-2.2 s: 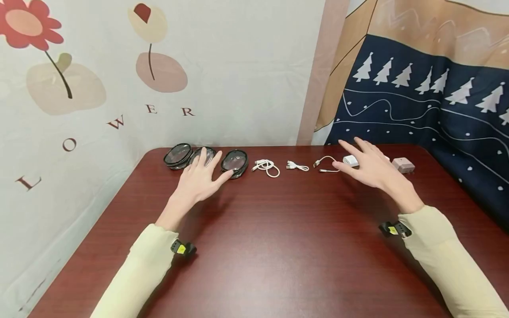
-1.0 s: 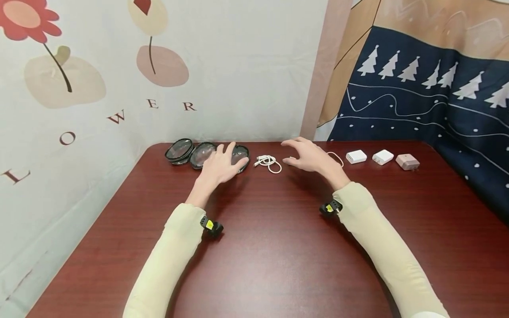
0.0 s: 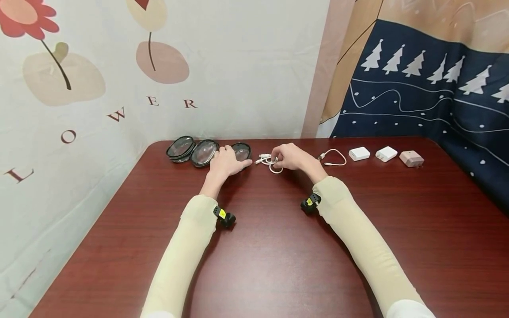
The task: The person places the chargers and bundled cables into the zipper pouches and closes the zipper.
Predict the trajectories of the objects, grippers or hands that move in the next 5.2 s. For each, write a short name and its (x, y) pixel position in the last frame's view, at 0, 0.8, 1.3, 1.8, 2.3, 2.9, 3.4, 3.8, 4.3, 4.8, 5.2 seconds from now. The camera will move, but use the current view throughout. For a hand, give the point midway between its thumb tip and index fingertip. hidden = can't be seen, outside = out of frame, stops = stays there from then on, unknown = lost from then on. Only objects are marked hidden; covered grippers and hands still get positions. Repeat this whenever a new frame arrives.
clear zipper pouch with black trim: (239, 154) (239, 148) (246, 145) (251, 145) stops
coiled white cable: (269, 162) (276, 158) (273, 145) (268, 147) (262, 150) (260, 153) (258, 154) (257, 153) stops
left hand: (231, 153) (230, 144) (238, 143) (243, 140) (248, 142) (249, 142) (249, 142) (249, 140) (251, 141) (253, 142) (248, 139)
right hand: (267, 165) (274, 160) (270, 147) (265, 147) (261, 145) (262, 145) (260, 147) (256, 149) stops

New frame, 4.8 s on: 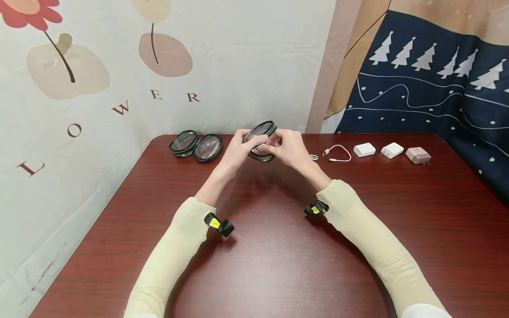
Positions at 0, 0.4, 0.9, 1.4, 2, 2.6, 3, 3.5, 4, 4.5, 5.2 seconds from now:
white charger block: (364, 149) (364, 149) (364, 149) (364, 149) (364, 149) (364, 149) (364, 149) (365, 151) (366, 153) (366, 154) (356, 135)
right hand: (257, 147) (260, 144) (272, 136) (294, 134) (322, 131) (354, 137) (357, 146) (358, 148) (362, 151) (362, 152) (352, 135)

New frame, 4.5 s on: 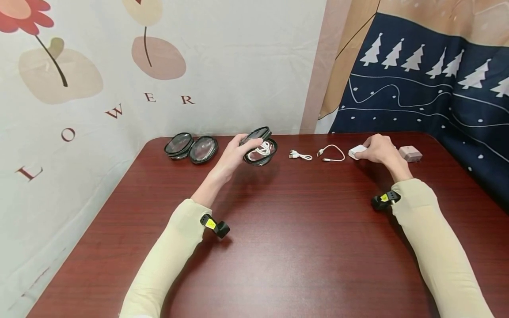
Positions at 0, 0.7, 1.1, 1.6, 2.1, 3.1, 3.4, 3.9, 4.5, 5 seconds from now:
clear zipper pouch with black trim: (259, 147) (259, 146) (260, 146) (265, 148) (271, 151) (281, 155) (280, 155) (280, 152) (284, 155) (289, 157)
coiled white cable: (261, 150) (260, 150) (261, 150) (267, 151) (274, 154) (276, 164) (277, 164) (284, 159) (282, 160) hidden
white charger block: (358, 153) (347, 135) (332, 133) (310, 140) (296, 148) (285, 159) (285, 157) (278, 150) (283, 154) (285, 158)
left hand: (251, 140) (250, 139) (251, 137) (256, 139) (263, 142) (275, 147) (274, 146) (272, 146) (279, 152) (284, 157)
right hand: (355, 152) (344, 134) (330, 134) (308, 142) (293, 151) (279, 159) (279, 155) (289, 139) (285, 144) (282, 151)

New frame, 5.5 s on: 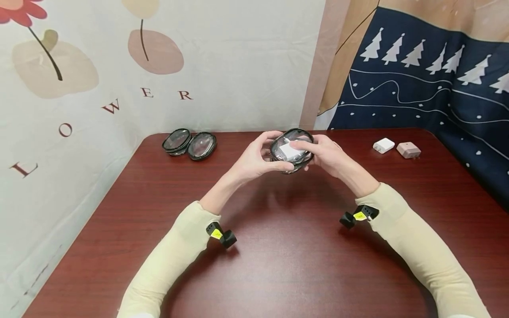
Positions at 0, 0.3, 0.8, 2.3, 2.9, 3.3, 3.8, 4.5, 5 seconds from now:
clear zipper pouch with black trim: (292, 150) (299, 146) (298, 147) (298, 144) (299, 141) (292, 147) (285, 153) (265, 134) (260, 130)
white charger block: (289, 150) (297, 145) (297, 147) (296, 142) (297, 139) (292, 147) (287, 152) (266, 133) (261, 130)
left hand: (281, 150) (273, 149) (271, 149) (273, 163) (273, 147) (275, 144) (278, 154) (262, 135) (258, 129)
right hand: (286, 144) (291, 141) (291, 141) (291, 136) (292, 133) (284, 137) (280, 139) (280, 145) (271, 158)

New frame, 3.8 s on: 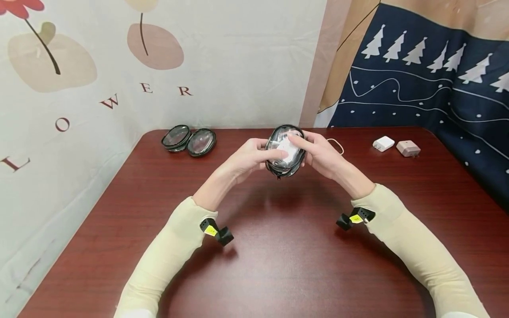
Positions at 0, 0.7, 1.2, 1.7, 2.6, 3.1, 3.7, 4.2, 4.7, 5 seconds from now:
clear zipper pouch with black trim: (285, 150) (266, 131) (261, 128) (261, 130) (273, 139) (278, 148) (282, 174) (283, 157) (276, 139) (277, 146)
white charger block: (287, 149) (267, 130) (262, 127) (262, 128) (274, 139) (278, 147) (283, 172) (284, 157) (279, 139) (278, 146)
left hand: (279, 151) (263, 132) (259, 126) (259, 127) (271, 140) (275, 150) (276, 177) (274, 163) (267, 139) (266, 147)
right hand: (281, 136) (281, 142) (272, 156) (276, 151) (289, 137) (293, 132) (289, 146) (298, 137) stops

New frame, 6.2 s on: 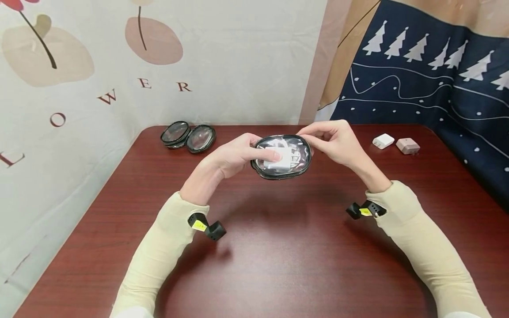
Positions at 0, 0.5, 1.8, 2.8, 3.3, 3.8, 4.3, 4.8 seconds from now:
clear zipper pouch with black trim: (282, 156) (280, 139) (264, 127) (258, 139) stops
white charger block: (279, 157) (278, 141) (265, 127) (258, 139) stops
left hand: (271, 159) (272, 139) (252, 123) (240, 139) (231, 131) (216, 130) (201, 133) (197, 135)
right hand: (293, 138) (294, 123) (269, 125) (262, 136) (265, 134) (285, 137) (292, 147) (296, 149)

